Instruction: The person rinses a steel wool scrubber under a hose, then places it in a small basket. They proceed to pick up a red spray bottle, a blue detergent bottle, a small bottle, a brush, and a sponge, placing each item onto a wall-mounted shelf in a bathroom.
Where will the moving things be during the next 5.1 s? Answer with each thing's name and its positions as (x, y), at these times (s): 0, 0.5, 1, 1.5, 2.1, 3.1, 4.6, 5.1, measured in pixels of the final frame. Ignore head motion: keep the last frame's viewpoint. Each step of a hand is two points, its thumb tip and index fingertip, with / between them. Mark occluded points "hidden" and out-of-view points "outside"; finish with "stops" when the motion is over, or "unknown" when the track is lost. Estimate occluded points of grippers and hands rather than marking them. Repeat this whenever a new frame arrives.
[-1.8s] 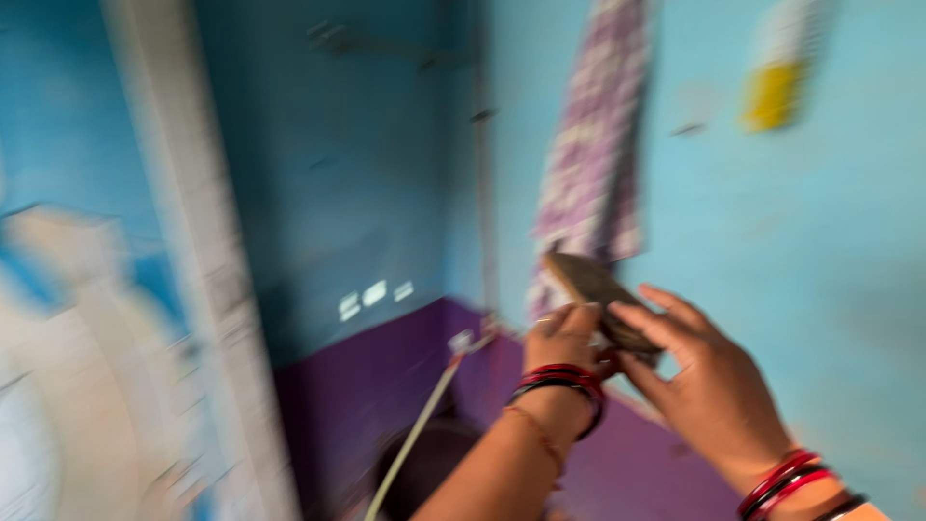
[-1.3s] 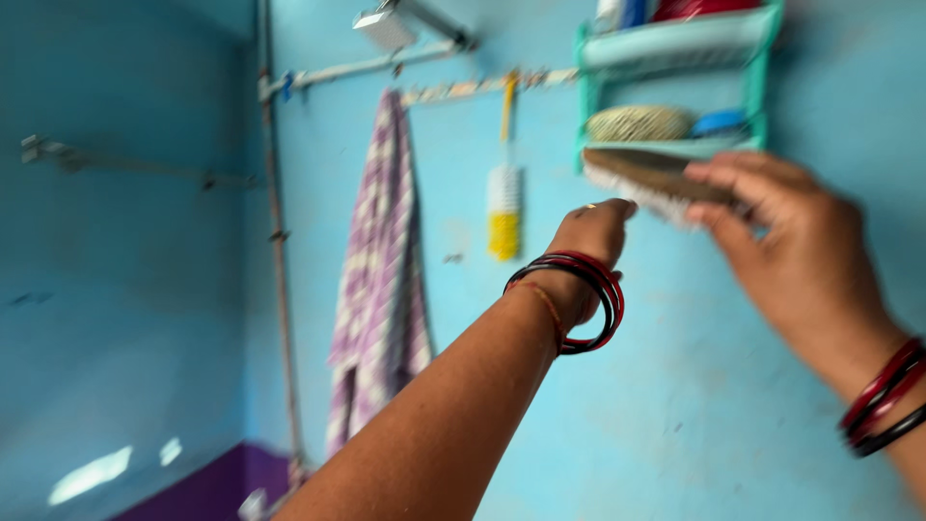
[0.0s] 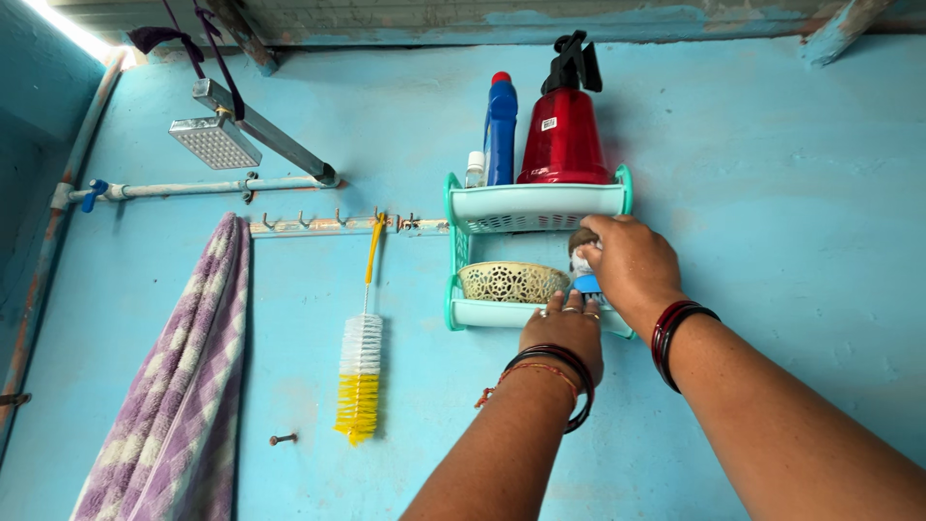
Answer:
wooden scrub brush with white bristles: (583, 250) (596, 258) (617, 264) (617, 264) hidden hidden hidden hidden
left hand: (584, 343)/(590, 297) (588, 351)/(596, 299) (607, 360)/(618, 302) outside/(736, 511) outside outside outside outside
right hand: (581, 248)/(586, 226) (605, 255)/(612, 222) (671, 309)/(650, 273) outside/(813, 507) outside unknown

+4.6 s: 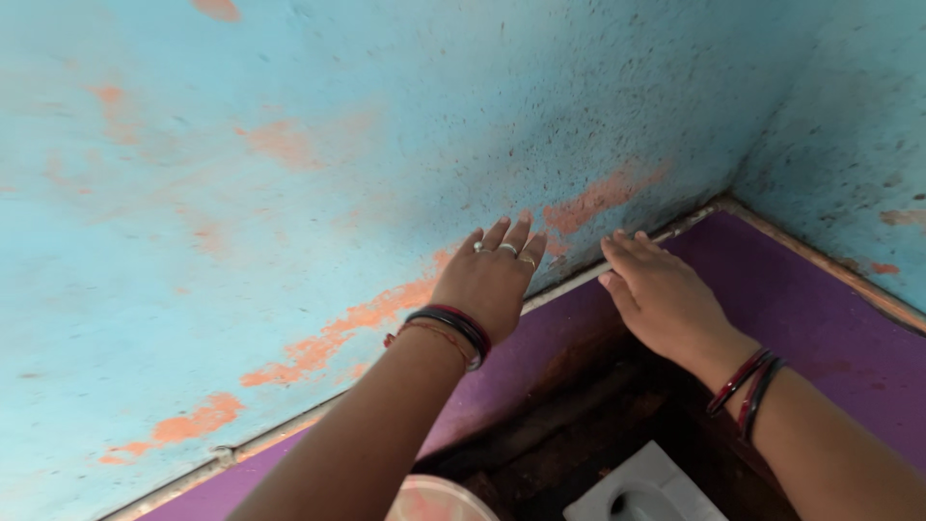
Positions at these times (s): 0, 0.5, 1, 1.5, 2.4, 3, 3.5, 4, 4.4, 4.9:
left hand: (511, 276)/(536, 230) (497, 318)/(527, 278) (512, 353)/(533, 308) (503, 413)/(509, 345) outside unknown
right hand: (610, 277)/(612, 239) (591, 313)/(593, 275) (557, 336)/(553, 292) (537, 376)/(539, 318) outside/(61, 509) outside unknown

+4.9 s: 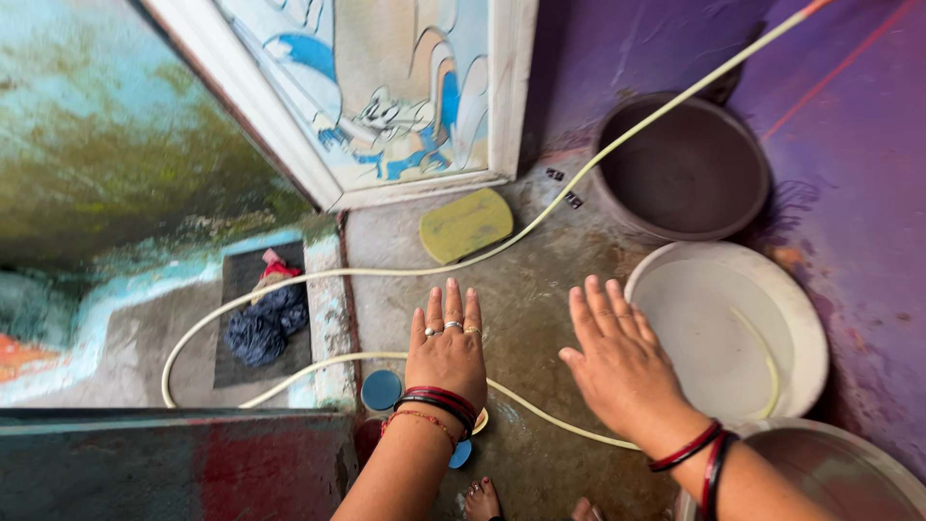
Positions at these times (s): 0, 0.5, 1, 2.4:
clear plastic jar with blue lid: (382, 391) (382, 391) (382, 391) (417, 319)
left hand: (466, 345)/(467, 288) (427, 380)/(403, 336) (396, 388)/(377, 363) (426, 339)/(389, 300)
right hand: (565, 354)/(577, 287) (461, 362)/(455, 319) (422, 376)/(403, 350) (417, 340)/(401, 292)

